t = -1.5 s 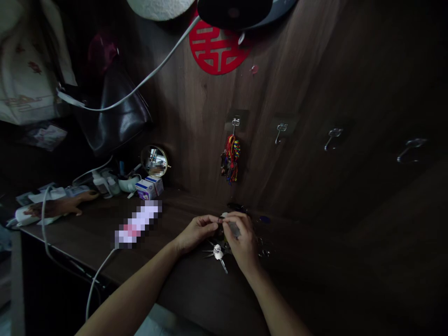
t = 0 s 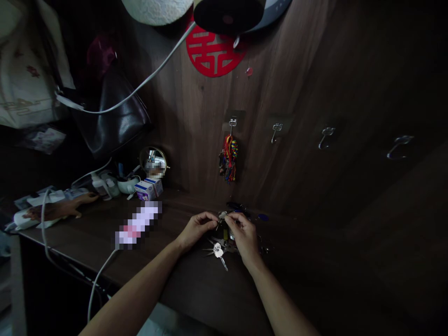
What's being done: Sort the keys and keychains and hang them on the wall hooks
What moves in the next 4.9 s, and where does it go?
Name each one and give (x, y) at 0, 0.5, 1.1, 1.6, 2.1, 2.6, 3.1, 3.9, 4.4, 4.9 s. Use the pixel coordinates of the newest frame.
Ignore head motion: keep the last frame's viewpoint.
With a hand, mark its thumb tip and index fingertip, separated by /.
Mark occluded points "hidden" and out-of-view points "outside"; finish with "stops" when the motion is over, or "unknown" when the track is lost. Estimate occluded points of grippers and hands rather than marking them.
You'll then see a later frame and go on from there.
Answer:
small dark keys on a ring: (221, 224) (222, 224) (225, 221) (232, 217) (270, 158) (268, 152) stops
brass key bunch: hidden hidden hidden hidden hidden hidden hidden hidden (211, 225) (221, 223)
left hand: (218, 224)/(218, 221) (221, 231)/(225, 226) (217, 222)/(220, 214) (218, 222)/(222, 217) (218, 219)/(222, 219) (218, 218)/(221, 219) (218, 219)/(220, 219) (211, 217)/(213, 216) (217, 228)/(218, 227) (218, 218)/(214, 221)
right hand: (227, 217)/(225, 219) (226, 216)/(225, 218) (231, 215)/(231, 217) (237, 211)/(237, 214) (277, 152)/(275, 155) (274, 145)/(273, 148) (268, 175)/(268, 174) (240, 224)/(235, 225) (238, 226)/(232, 226) (231, 227)/(226, 224)

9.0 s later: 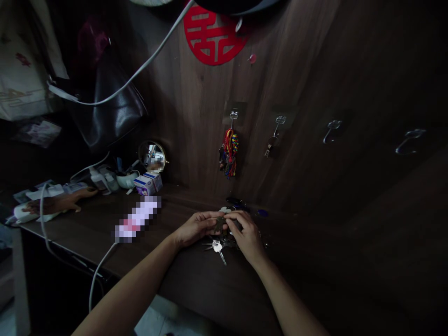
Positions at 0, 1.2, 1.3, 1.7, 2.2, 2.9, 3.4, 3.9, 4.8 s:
brass key bunch: (221, 224) (251, 219) (255, 219) (265, 174) (273, 144) stops
left hand: (217, 222)/(224, 215) (217, 216)/(219, 213) (217, 216)/(219, 213) (216, 216)/(218, 213) (216, 215)/(218, 212) (216, 215)/(217, 212) (211, 211)/(212, 211) (222, 228)/(228, 220) (218, 221)/(220, 222)
right hand: (229, 219)/(224, 219) (256, 206)/(254, 211) (260, 204)/(258, 208) (274, 167)/(271, 168) (282, 132)/(280, 135) (267, 176)/(266, 177) (244, 211)/(243, 213) (229, 224)/(226, 221) (237, 223)/(232, 221)

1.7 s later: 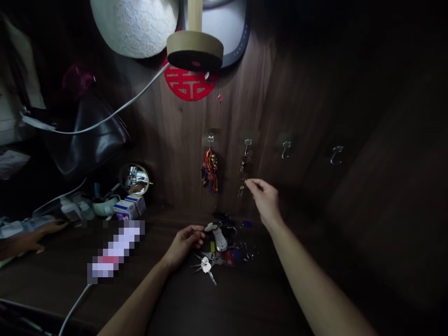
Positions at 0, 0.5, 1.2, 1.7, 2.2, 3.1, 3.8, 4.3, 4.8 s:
brass key bunch: (242, 189) (245, 162) stops
keys with yellow tag: (213, 246) (213, 246) (213, 246) (213, 246) (212, 247) (212, 243) (210, 235) (209, 232) (210, 231)
left hand: (202, 233)/(204, 230) (202, 232)/(204, 229) (202, 232)/(203, 230) (197, 229)/(198, 229) (209, 246)/(214, 236) (205, 239)/(206, 240) (202, 229)/(199, 232) (201, 230)/(203, 228) (202, 232)/(205, 228)
right hand: (247, 181)/(246, 182) (249, 152)/(248, 154) (243, 190)/(243, 190) (227, 225)/(227, 227) (216, 240)/(212, 238) (223, 238)/(218, 237) (209, 239)/(207, 233) (210, 235)/(208, 230) (212, 232)/(211, 223)

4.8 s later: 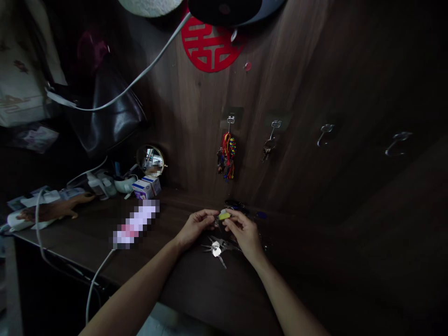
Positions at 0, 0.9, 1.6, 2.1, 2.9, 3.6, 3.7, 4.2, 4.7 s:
keys with yellow tag: (223, 217) (218, 223) (220, 222) (217, 227) (226, 217) (268, 150) (269, 147) (262, 148) (264, 149)
left hand: (216, 218)/(218, 214) (216, 218)/(217, 219) (216, 219)/(215, 223) stops
right hand: (226, 219)/(225, 210) (225, 226)/(215, 216) (222, 222)/(220, 225) (223, 221)/(222, 218) (235, 213)/(233, 215) (280, 146)/(277, 148) (279, 140)/(278, 142) (272, 144)/(273, 148) (260, 178)/(260, 182)

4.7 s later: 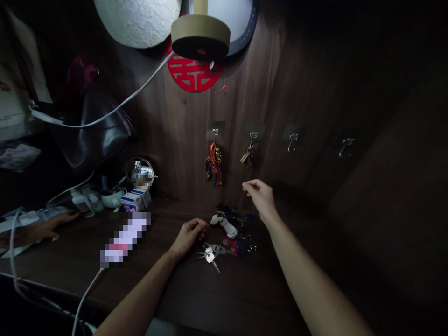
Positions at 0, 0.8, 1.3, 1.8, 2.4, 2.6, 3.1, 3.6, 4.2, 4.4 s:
dark key on a thin ring: hidden hidden hidden (200, 232) (209, 230) (209, 229) (214, 226) (216, 229) (212, 229) (212, 231)
left hand: (207, 223)/(206, 229) (200, 217)/(201, 223) (191, 226)/(199, 221) (203, 230)/(204, 231) (207, 222)/(204, 227) (206, 221)/(204, 226) (207, 224)/(212, 223) (212, 232)/(213, 231) stops
right hand: (243, 183)/(245, 186) (225, 228)/(225, 232) (226, 231)/(224, 236) (224, 231)/(223, 236) (210, 237)/(209, 230) (214, 232)/(210, 229) (220, 224)/(218, 225) (222, 223)/(220, 225) (218, 229)/(216, 229) (216, 230)/(215, 232)

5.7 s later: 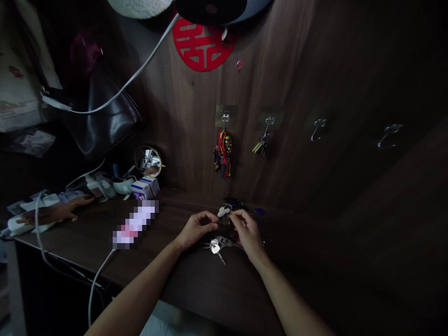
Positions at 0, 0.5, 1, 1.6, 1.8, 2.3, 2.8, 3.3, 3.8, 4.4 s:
dark key on a thin ring: (225, 221) (228, 223) (258, 200) (269, 143) (269, 145) (269, 142) (266, 147) stops
left hand: (219, 227)/(217, 222) (218, 228)/(217, 219) (218, 221)/(217, 220) (217, 220)/(216, 219) (216, 219)/(216, 218) (216, 219)/(216, 218) (215, 218)/(215, 218) (211, 218)/(211, 217) (211, 237)/(220, 238) (203, 231)/(216, 229)
right hand: (231, 215)/(231, 219) (233, 213)/(231, 216) (260, 189)/(259, 192) (273, 132)/(273, 136) (272, 136)/(272, 139) (277, 129)/(277, 133) (268, 158)/(268, 162) (246, 213)/(246, 218) (237, 232)/(232, 234) (224, 233)/(223, 237)

